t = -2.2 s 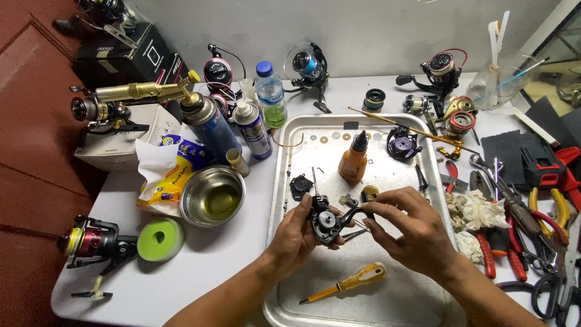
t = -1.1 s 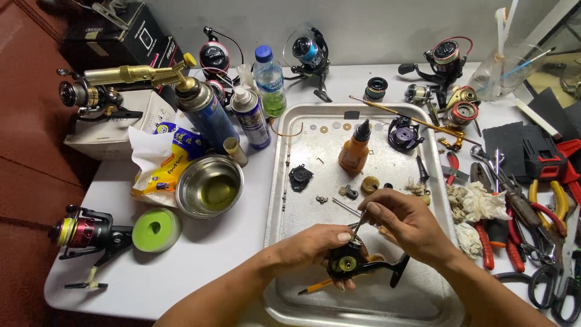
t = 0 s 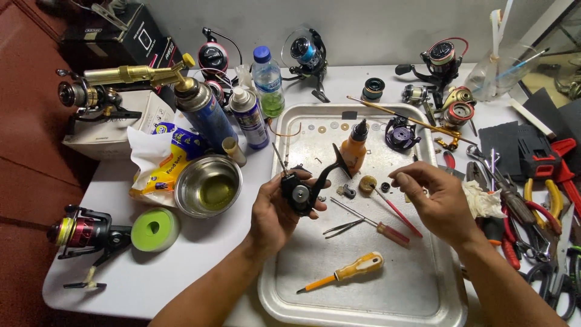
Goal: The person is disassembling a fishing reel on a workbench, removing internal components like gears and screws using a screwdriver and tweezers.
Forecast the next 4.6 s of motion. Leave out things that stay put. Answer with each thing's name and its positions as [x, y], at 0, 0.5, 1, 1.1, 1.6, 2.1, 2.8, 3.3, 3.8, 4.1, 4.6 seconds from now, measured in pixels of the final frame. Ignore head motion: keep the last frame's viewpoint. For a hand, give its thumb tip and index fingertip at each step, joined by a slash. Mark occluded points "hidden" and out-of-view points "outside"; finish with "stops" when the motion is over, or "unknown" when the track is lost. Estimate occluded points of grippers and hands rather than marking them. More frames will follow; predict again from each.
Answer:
black fishing reel body: [300, 193] [288, 182] [291, 183] [294, 187] [325, 219] [279, 183] [255, 172] [273, 178] stops
metal tweezers: [344, 227] [344, 227] [344, 227] [344, 227] [344, 227] [344, 227] [344, 227] [344, 227] [337, 229] [338, 201] [334, 199]
left hand: [280, 179]/[309, 176] [265, 170]/[291, 164] [269, 172]/[294, 167] [273, 173]/[297, 171] [313, 193]/[335, 203] [257, 170]/[282, 165] [226, 166]/[249, 154] [248, 167]/[269, 162] [247, 166]/[267, 161] [246, 165]/[266, 160] [250, 165]/[271, 161]
right hand: [399, 180]/[392, 177] [407, 179]/[408, 171] [389, 213]/[398, 206] [390, 214]/[397, 205] [401, 188]/[406, 182] [412, 177]/[418, 171] [362, 210]/[361, 204] [329, 205]/[325, 199] [352, 223]/[342, 220] [347, 201]/[353, 200] [340, 197]/[350, 197]

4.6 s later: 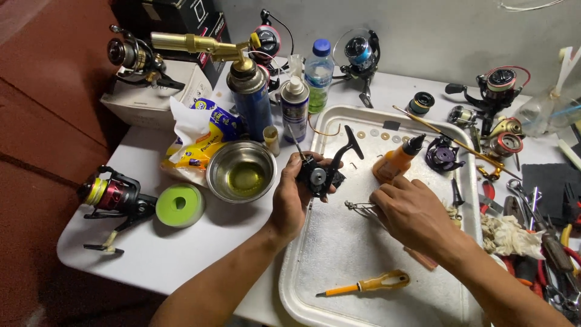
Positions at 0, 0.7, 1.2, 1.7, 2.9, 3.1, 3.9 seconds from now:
black fishing reel body: [318, 176] [337, 196] [350, 207] [359, 219] [365, 224] stops
metal tweezers: [365, 208] [408, 235] [416, 217] [386, 236] stops
small metal reel slider part: [350, 205] [401, 224] [415, 202] [369, 238] hidden hidden hidden
left hand: [296, 160]/[317, 159] [322, 172]/[346, 179] [337, 180]/[358, 193] [349, 192]/[370, 201] [360, 217]/[373, 203] [361, 218]/[372, 202] [357, 221]/[375, 202]
right hand: [376, 208]/[385, 210] [423, 235]/[411, 234] [423, 229]/[414, 227] [401, 236]/[401, 231] [394, 236]/[394, 226] [391, 237]/[393, 226] [394, 242]/[395, 233]

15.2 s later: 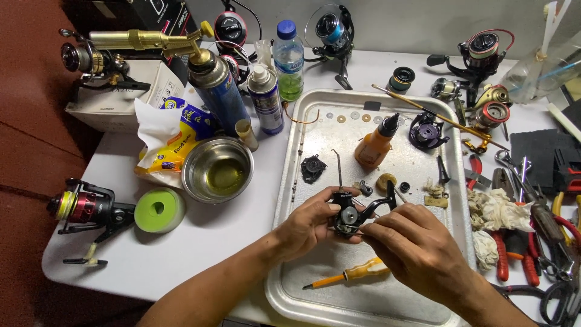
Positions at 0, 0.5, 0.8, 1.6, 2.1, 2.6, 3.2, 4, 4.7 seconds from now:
black fishing reel body: [349, 216] [349, 217] [349, 216] [349, 215] [347, 212] [348, 213] [348, 215] [348, 216] [331, 208]
left hand: [339, 205]/[358, 193] [338, 207]/[360, 194] [339, 208]/[360, 195] [338, 205]/[360, 194] [336, 203]/[357, 192] [336, 204]/[356, 191] [337, 205]/[357, 193] [338, 208]/[360, 193] [326, 183]/[344, 188]
right hand: [366, 237]/[364, 228] [370, 239]/[368, 227] [368, 241]/[367, 229] [376, 238]/[373, 226] [369, 237]/[369, 229] [371, 237]/[370, 228] [370, 237]/[369, 226] [374, 240]/[370, 226] [381, 237]/[376, 231]

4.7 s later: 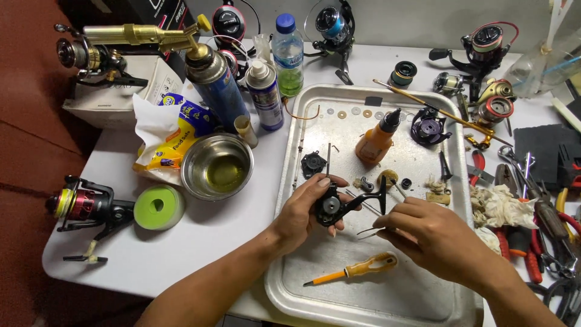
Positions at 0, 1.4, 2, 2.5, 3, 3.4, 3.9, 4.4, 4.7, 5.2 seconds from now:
black fishing reel body: [331, 205] [362, 259] [363, 260] [362, 258] [355, 238] [324, 201] [332, 204] [345, 215] stops
metal tweezers: [370, 233] hidden hidden hidden hidden [366, 246] [366, 240] [360, 231] stops
left hand: [327, 180]/[345, 185] [367, 236]/[380, 244] [369, 237]/[379, 246] [368, 236]/[379, 243] [354, 214]/[370, 216] [308, 167]/[331, 177] [317, 171]/[344, 178] [331, 184]/[355, 189] stops
right hand: [382, 235]/[377, 229] [384, 198]/[373, 197] [379, 203]/[376, 208] [377, 199]/[376, 209] [380, 188]/[376, 163] [376, 246]/[369, 237] [372, 244]/[374, 234] [367, 237]/[366, 227] [365, 238]/[362, 229] [365, 241]/[366, 230]

